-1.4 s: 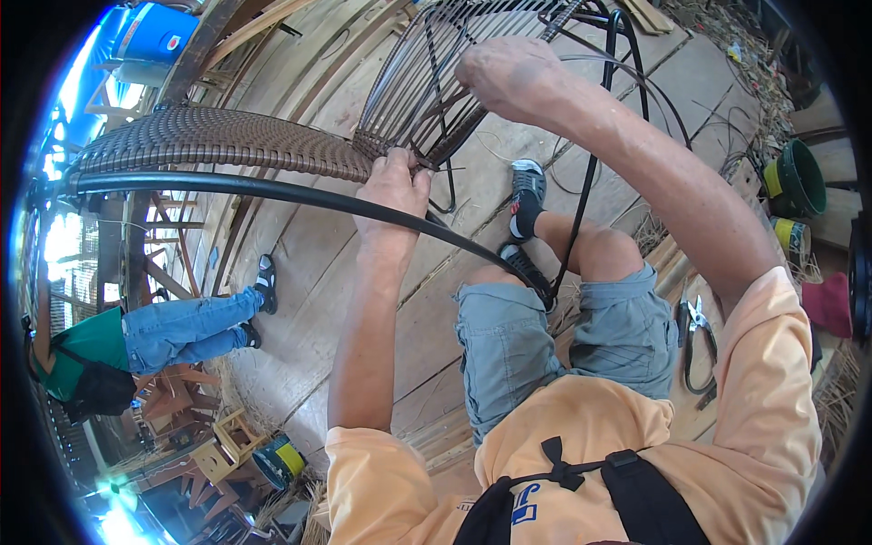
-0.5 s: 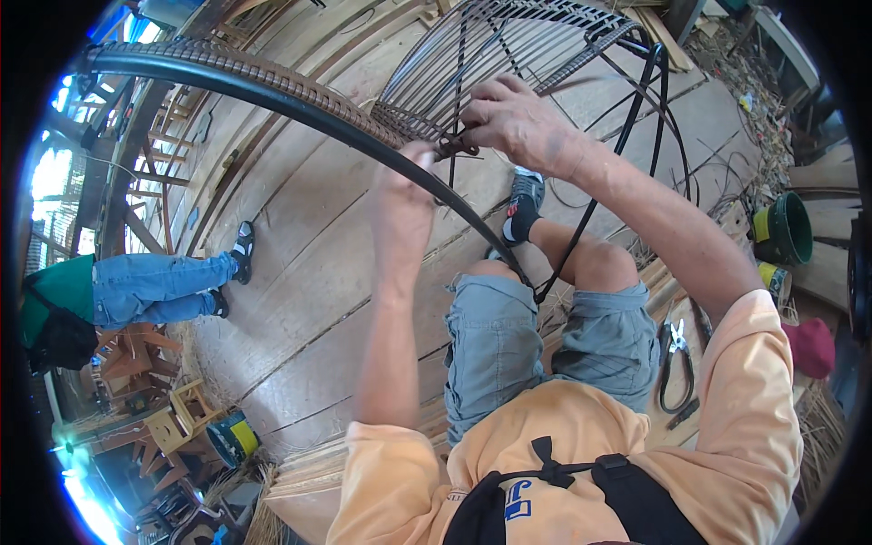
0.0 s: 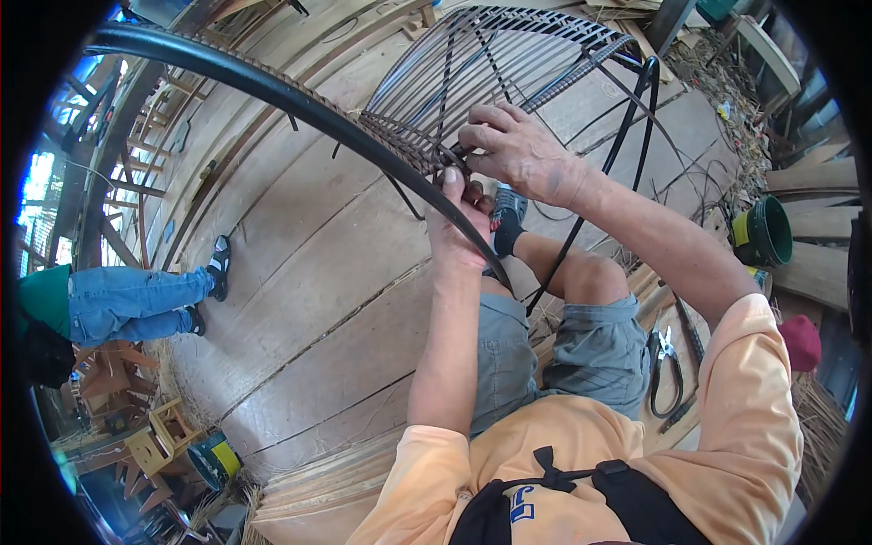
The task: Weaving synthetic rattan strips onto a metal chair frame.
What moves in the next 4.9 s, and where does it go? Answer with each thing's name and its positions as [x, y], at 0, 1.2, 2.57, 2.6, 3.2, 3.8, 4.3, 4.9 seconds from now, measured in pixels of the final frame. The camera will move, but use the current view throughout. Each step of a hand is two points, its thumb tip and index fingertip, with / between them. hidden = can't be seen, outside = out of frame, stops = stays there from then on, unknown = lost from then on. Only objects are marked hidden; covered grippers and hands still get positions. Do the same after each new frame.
metal chair frame with brown woven rattan: [375, 129] [387, 143] [387, 143] [387, 143] [387, 143] [387, 143] [384, 127] [376, 132]
long brown synthetic rattan strip: [634, 98] [562, 196] [418, 302] [418, 302] [416, 289] [422, 305] [379, 304] [367, 336]
left hand: [450, 172]/[458, 172] [392, 322]/[383, 307] [374, 368]/[393, 378] [375, 368]/[395, 379] [377, 367]/[395, 368] [385, 339]/[381, 328] [455, 210]/[469, 220] [466, 210]/[467, 218]
right hand: [491, 175]/[474, 162] [439, 310]/[437, 304] [410, 424]/[415, 417] [413, 428]/[419, 419] [408, 414]/[407, 411] [538, 228]/[523, 229] [472, 171]/[461, 138] [450, 180]/[442, 151]

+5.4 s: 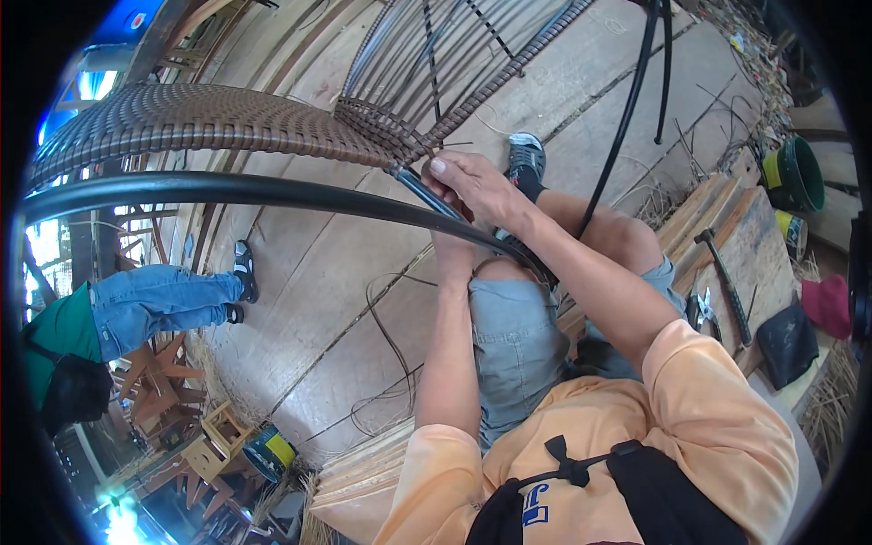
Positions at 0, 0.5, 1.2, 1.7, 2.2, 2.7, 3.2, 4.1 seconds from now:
long brown synthetic rattan strip: [392, 347] [409, 285] [408, 155] [412, 136] [404, 145] [389, 139] [400, 143] [417, 316]
left hand: [448, 190]/[464, 192] [438, 223]/[447, 238] [438, 201]/[429, 192] [418, 164]/[405, 132] [416, 169]/[411, 138] [423, 165]/[418, 143] [441, 164]/[436, 141] [431, 152]/[426, 131]
right hand: [434, 160]/[433, 188] [417, 173]/[440, 213] [419, 162]/[439, 190] [417, 141]/[429, 161] [407, 153]/[408, 162] [403, 155]/[399, 148] [430, 155]/[415, 157] [425, 131]/[418, 133]

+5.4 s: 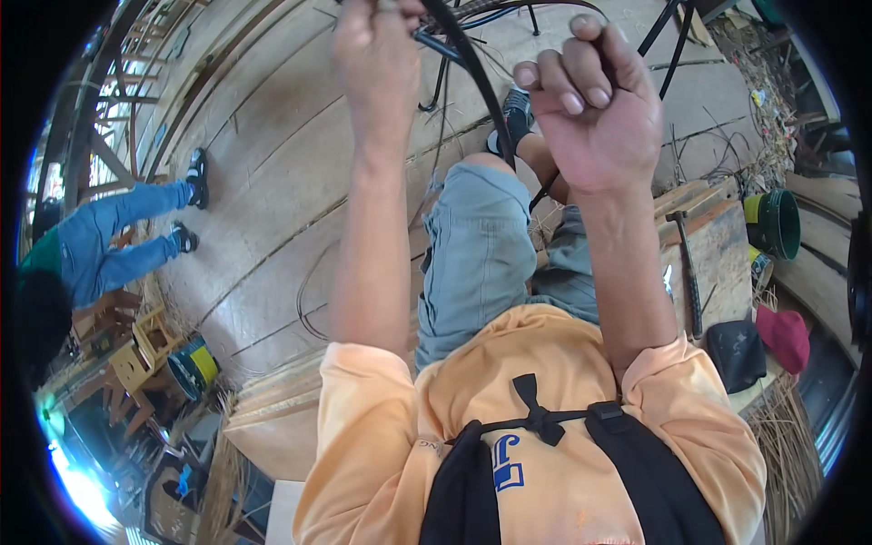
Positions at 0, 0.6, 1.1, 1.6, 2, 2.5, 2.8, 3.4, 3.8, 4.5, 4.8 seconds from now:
metal chair frame with brown woven rattan: [429, 20] [420, 5] [421, 5] [424, 11] outside [413, 10] [414, 8] [395, 9] [422, 7] outside outside
long brown synthetic rattan strip: [439, 150] [651, 80] [482, 319] outside outside outside outside outside outside outside outside
left hand: [390, 8]/outside [437, 27]/[432, 16] [463, 21]/[457, 20] outside/[450, 8] outside outside/[388, 19] outside outside outside [465, 21]/outside [462, 21]/outside
right hand: [614, 37]/[590, 35] [716, 59]/[698, 80] unknown

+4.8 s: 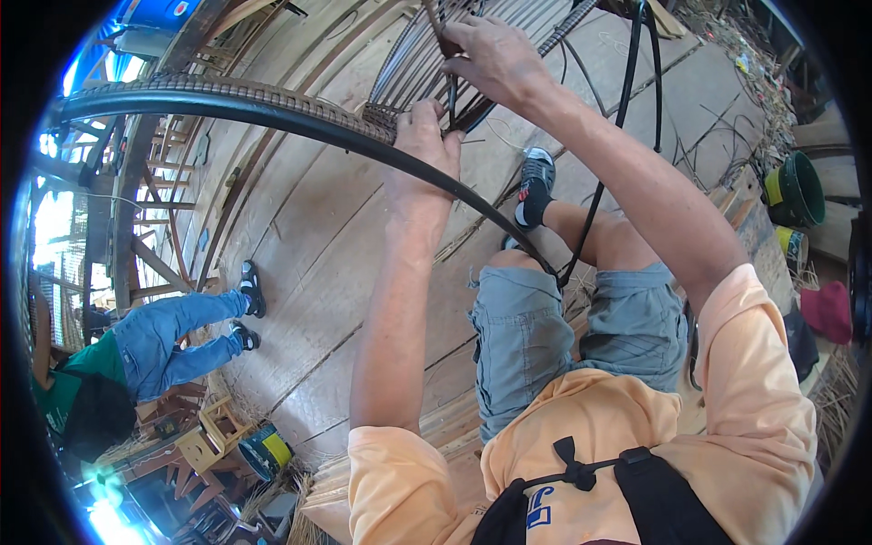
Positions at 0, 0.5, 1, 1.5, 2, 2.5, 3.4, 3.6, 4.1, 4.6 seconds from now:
metal chair frame with brown woven rattan: [375, 120] [392, 130] [416, 145] [424, 154] [428, 158] [427, 153] [428, 150] stops
long brown synthetic rattan strip: [439, 30] [567, 43] [659, 132] [634, 103] [634, 145] [597, 58] [604, 107] [601, 74] [598, 102] [619, 95]
left hand: [456, 135]/[434, 114] [490, 169]/[475, 158] [506, 191]/[490, 190] [522, 200]/[506, 202] [520, 211]/[509, 199] [522, 199]/[501, 188] [513, 207]/[518, 167] [512, 208]/[520, 170] [511, 193]/[492, 157] [508, 198]/[481, 160]
right hand: [445, 59]/[448, 41] [533, 132]/[537, 121] [597, 164]/[602, 157] [583, 130]/[588, 114] [605, 177]/[603, 157] [539, 91]/[546, 82] [598, 113]/[601, 88] [609, 162]/[607, 143] [518, 202]/[518, 213] [501, 176]/[495, 199]

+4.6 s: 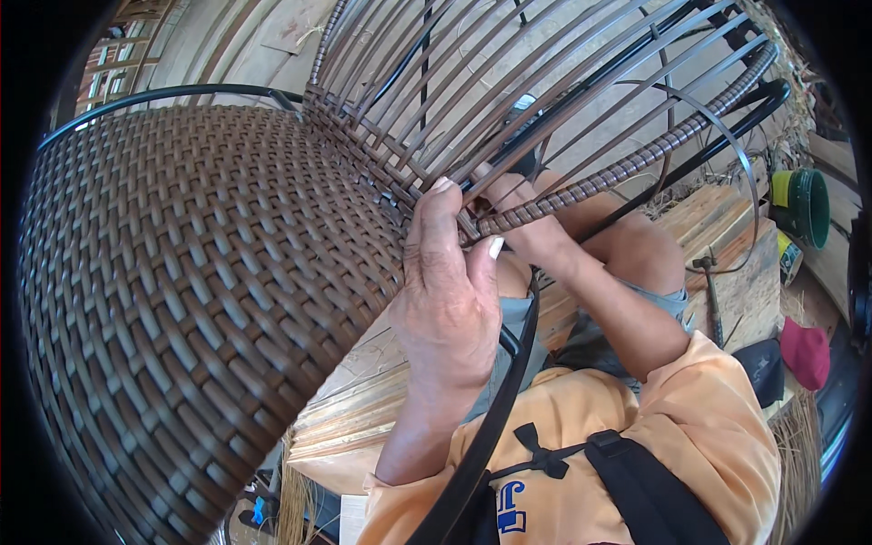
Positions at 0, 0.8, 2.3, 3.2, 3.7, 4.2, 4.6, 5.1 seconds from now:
metal chair frame with brown woven rattan: [361, 157] [348, 163] [357, 171] [319, 156] [336, 168] [324, 163] [325, 176] [344, 173]
long brown synthetic rattan strip: [674, 93] [674, 106] [679, 109] [604, 256] [505, 253] [491, 237] [494, 206] [507, 215]
left hand: [483, 241]/[446, 189] [436, 292]/[438, 266] [433, 280]/[492, 189] [424, 225]/[472, 217] [395, 243]/[439, 181] [407, 240]/[439, 189] [418, 265]/[446, 206] [481, 233]/[453, 235]
right hand: [477, 175]/[465, 202] [517, 266]/[509, 257] [525, 298]/[519, 286] [536, 329]/[539, 307] [537, 310]/[525, 274] [528, 300]/[514, 270] [516, 259]/[501, 234] [495, 240]/[486, 223]

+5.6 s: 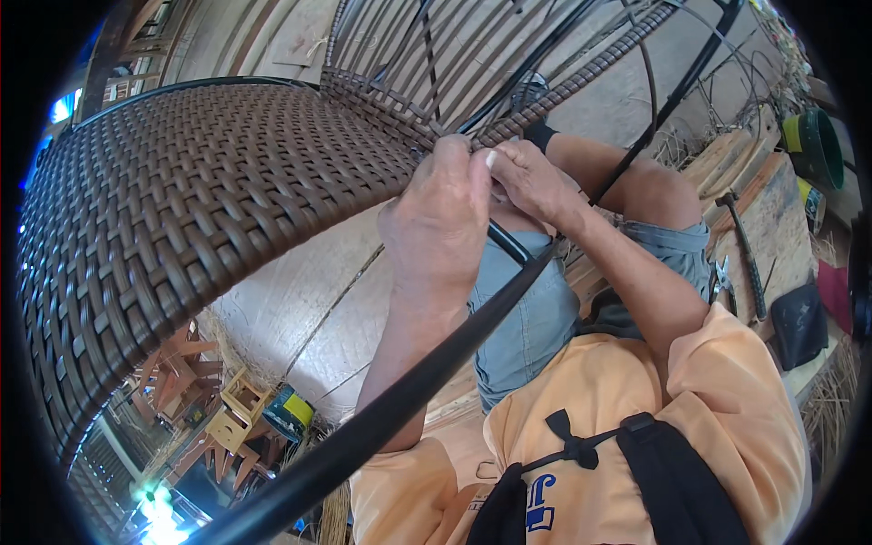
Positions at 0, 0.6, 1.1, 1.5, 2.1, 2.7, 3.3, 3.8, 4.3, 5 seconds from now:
metal chair frame with brown woven rattan: [361, 120] [356, 123] [346, 124] [344, 127] [336, 102] [336, 103] [341, 99] [340, 99] [337, 109] [332, 98]
long brown synthetic rattan strip: [647, 68] [490, 168] [480, 173] [648, 29] [591, 4] [655, 38] [481, 18] [476, 18] outside [536, 8]
left hand: [478, 162]/[464, 150] [455, 148]/[450, 129] [426, 192]/[429, 176] [402, 201]/[389, 152] [444, 53]/[420, 47] [448, 82]/[438, 69] [439, 76]/[432, 66] [462, 61]/[443, 72] [515, 14]/[469, 23] [452, 24]/[424, 35]
right hand: [473, 153]/[486, 187] [519, 219]/[527, 209] [423, 141]/[436, 154] [402, 102]/[411, 82] [423, 22]/[419, 12] [515, 3]/outside outside [516, 12]/outside [507, 133]/[479, 114] [479, 129]/[470, 98]

